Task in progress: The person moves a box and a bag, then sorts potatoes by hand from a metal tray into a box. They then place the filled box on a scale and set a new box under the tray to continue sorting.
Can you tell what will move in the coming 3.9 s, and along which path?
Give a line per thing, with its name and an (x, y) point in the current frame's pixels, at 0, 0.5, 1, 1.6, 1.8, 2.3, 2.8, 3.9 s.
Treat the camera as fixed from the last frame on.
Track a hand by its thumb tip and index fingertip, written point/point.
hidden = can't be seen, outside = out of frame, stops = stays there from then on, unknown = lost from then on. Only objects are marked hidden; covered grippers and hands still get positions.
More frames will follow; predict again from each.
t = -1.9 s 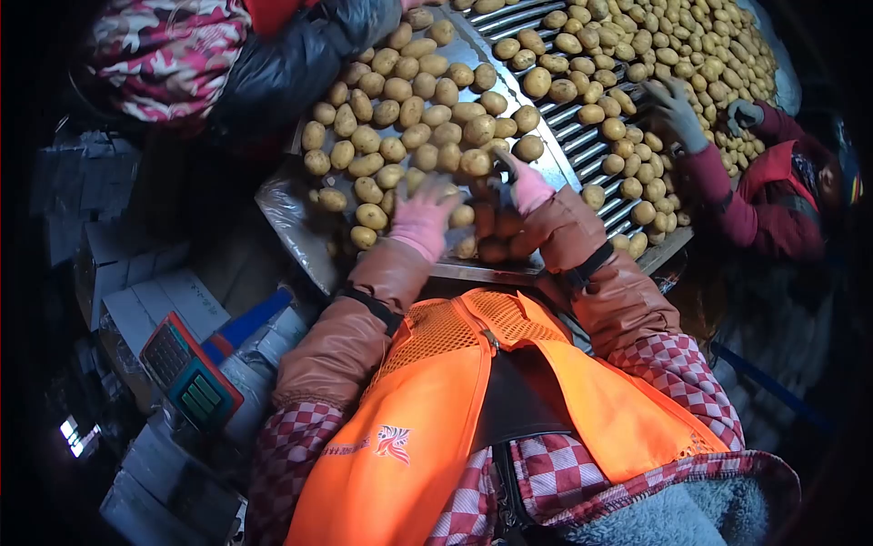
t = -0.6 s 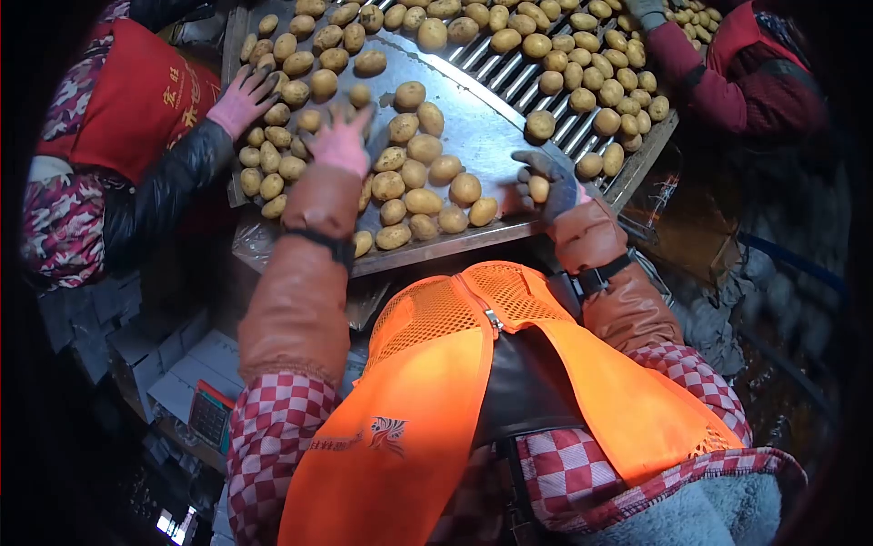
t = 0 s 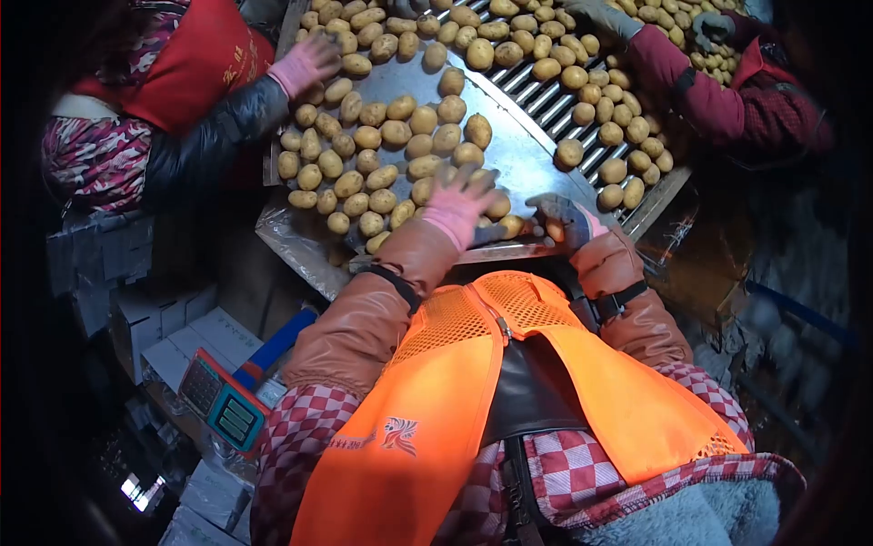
white cardboard box: (303, 246) (303, 246) (303, 246) (321, 256) (333, 252) (292, 268) (309, 262) (324, 254)
left hand: (487, 218)/(491, 187) (383, 173)/(385, 148) (407, 201)/(410, 175) (331, 299)/(318, 296) (348, 324)/(338, 323) (330, 262)/(314, 252) (308, 302)/(297, 292) (337, 326)/(324, 322)
right hand: (547, 209)/(533, 206) (633, 296)/(635, 287) (529, 214)/(540, 168) (436, 144)/(430, 109) (431, 125)/(440, 86) (443, 170)/(438, 116) (373, 197)/(356, 163) (394, 197)/(373, 180)

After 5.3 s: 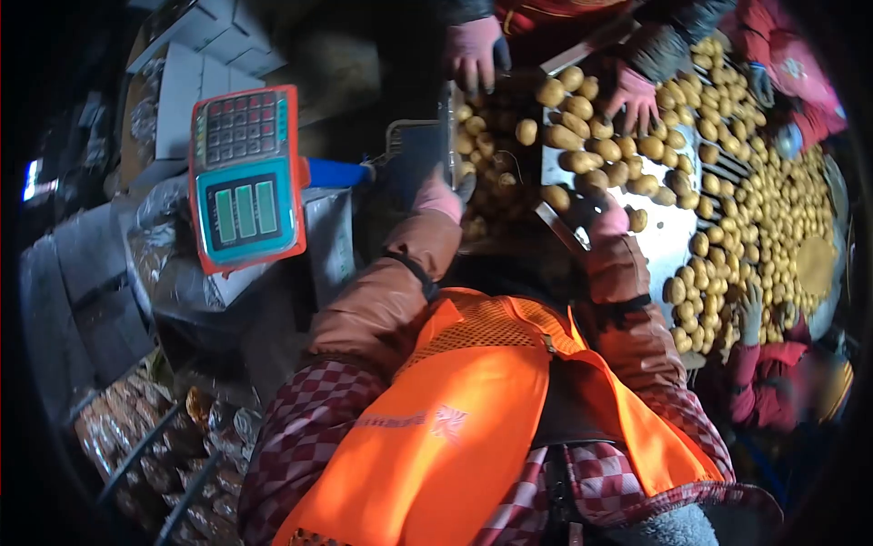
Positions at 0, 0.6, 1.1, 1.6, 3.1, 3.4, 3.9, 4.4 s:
white cardboard box: (494, 164) (494, 156) (473, 172) stops
left hand: (469, 181)/(439, 166) (441, 184)/(436, 181) (424, 179)/(412, 169) (492, 202)/(496, 183) (394, 272)/(394, 259) (385, 265)/(389, 251) (396, 248)/(399, 235) (427, 247)/(426, 231)
right hand: (586, 192)/(580, 185) (576, 183)/(575, 167) (619, 219)/(619, 202) (632, 250)/(635, 228) (588, 195)/(589, 160) (594, 234)/(591, 212) (609, 252)/(606, 242) (621, 256)/(616, 248)

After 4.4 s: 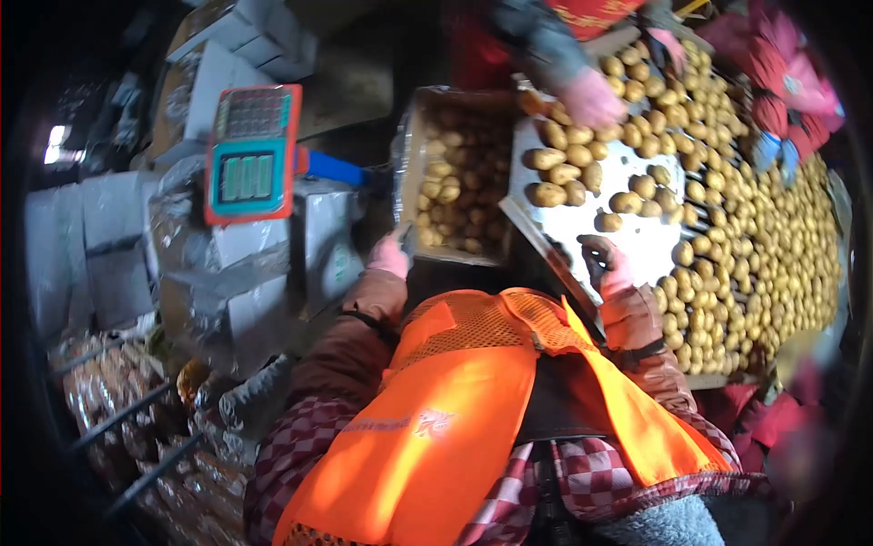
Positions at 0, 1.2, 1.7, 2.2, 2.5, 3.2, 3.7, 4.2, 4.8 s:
clear plastic liner bag: (443, 175) (443, 175) (443, 175) (445, 171) (444, 171) (466, 155) (460, 168) (447, 166) (457, 173)
left hand: (404, 237)/(405, 223) (383, 256)/(385, 244) (373, 211)/(375, 203) (399, 211)/(406, 207) (405, 210)/(404, 215) (482, 143)/(472, 125) (455, 164)/(463, 159) (452, 225)/(459, 214) (423, 223)/(436, 208)
right hand: (586, 251)/(580, 241) (536, 197)/(545, 164) (500, 271)/(498, 261) (510, 259)/(515, 271) (494, 240)/(491, 245) (464, 219)/(459, 217) (478, 249)/(473, 247) (467, 170)/(474, 143) (564, 249)/(574, 223)

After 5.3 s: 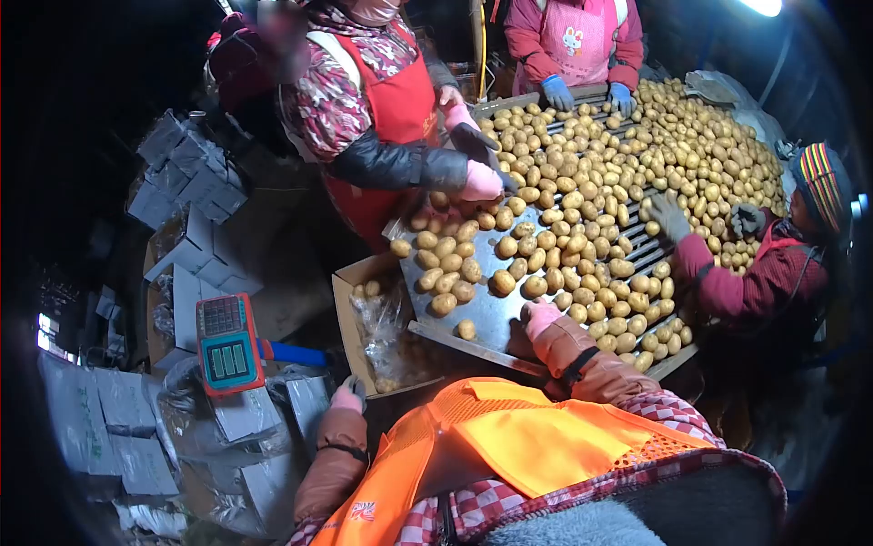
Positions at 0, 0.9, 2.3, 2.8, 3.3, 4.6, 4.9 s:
white cardboard box with plastic liner: hidden hidden (243, 500) (236, 534) (240, 526) (350, 500) (351, 492)
left hand: (360, 386)/(356, 378) (390, 428)/(386, 407) (284, 545)/(278, 544) outside outside (289, 541)/(289, 539) (289, 533)/(288, 529)
right hand: (527, 327)/(523, 314) (463, 366)/(454, 358) (433, 350)/(437, 342) (274, 474)/(237, 445) (303, 443)/(281, 438) (485, 363)/(467, 333) (486, 362)/(466, 333)

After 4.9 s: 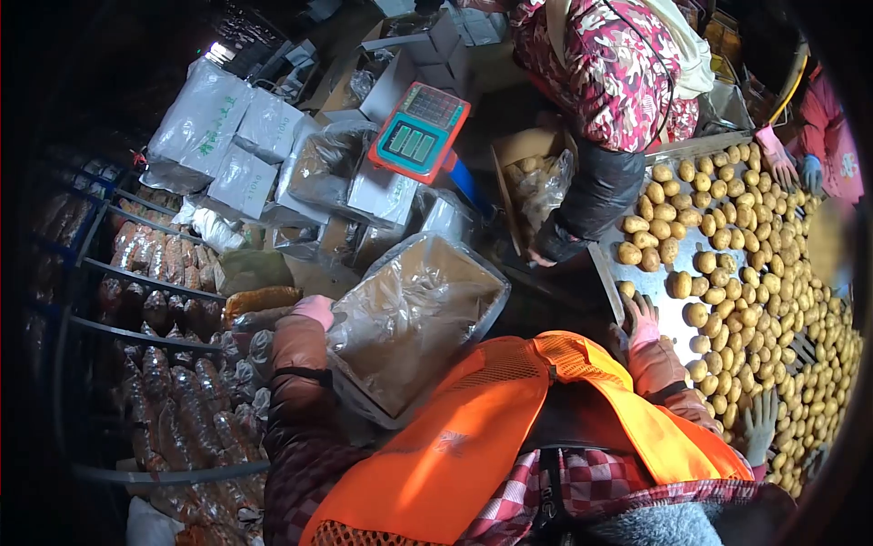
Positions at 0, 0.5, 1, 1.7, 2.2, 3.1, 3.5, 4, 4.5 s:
white cardboard box with plastic liner: (413, 325) (457, 296) (562, 218) (568, 215) (575, 213) (587, 210) (593, 206) stops
left hand: (328, 312)/(329, 309) (382, 262)/(384, 260) (501, 221)/(499, 219) (525, 249)/(517, 244) (527, 251)/(518, 239) (603, 165)/(615, 150) (603, 173)/(617, 157) stops
right hand: (615, 330)/(625, 294) (611, 327)/(625, 293) (622, 320)/(627, 292) (668, 324)/(684, 302) (668, 304)/(688, 291) (714, 240)/(725, 237) (691, 230)/(717, 221) (742, 193)/(754, 185) (708, 225)/(713, 217)

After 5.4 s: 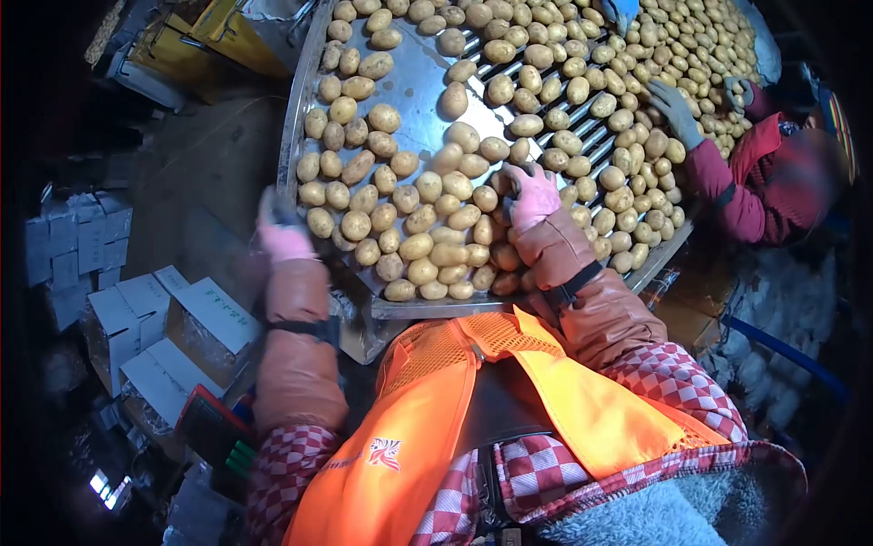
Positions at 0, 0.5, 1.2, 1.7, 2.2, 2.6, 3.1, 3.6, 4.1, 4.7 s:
yellow potato: hidden (562, 241) (542, 251) (675, 278) hidden hidden hidden hidden hidden hidden
yellow potato: hidden hidden hidden hidden hidden hidden hidden hidden (489, 128) (533, 179)
left hand: (291, 204)/(274, 192) (369, 213)/(371, 191) (536, 183)/(536, 161) (435, 202)/(419, 167) (501, 263)/(504, 228) (419, 236)/(415, 206) (423, 175)/(412, 153) (441, 169)/(437, 138) (437, 273)/(444, 245) (398, 188)/(403, 160)
right hand: (512, 194)/(506, 169) (567, 222)/(570, 211) (559, 280)/(555, 265) (675, 277)/(680, 273) (526, 252)/(541, 216) (529, 200)/(528, 171) (623, 236)/(613, 202) (654, 244)/(661, 233) (491, 157)/(477, 144) (523, 189)/(527, 166)

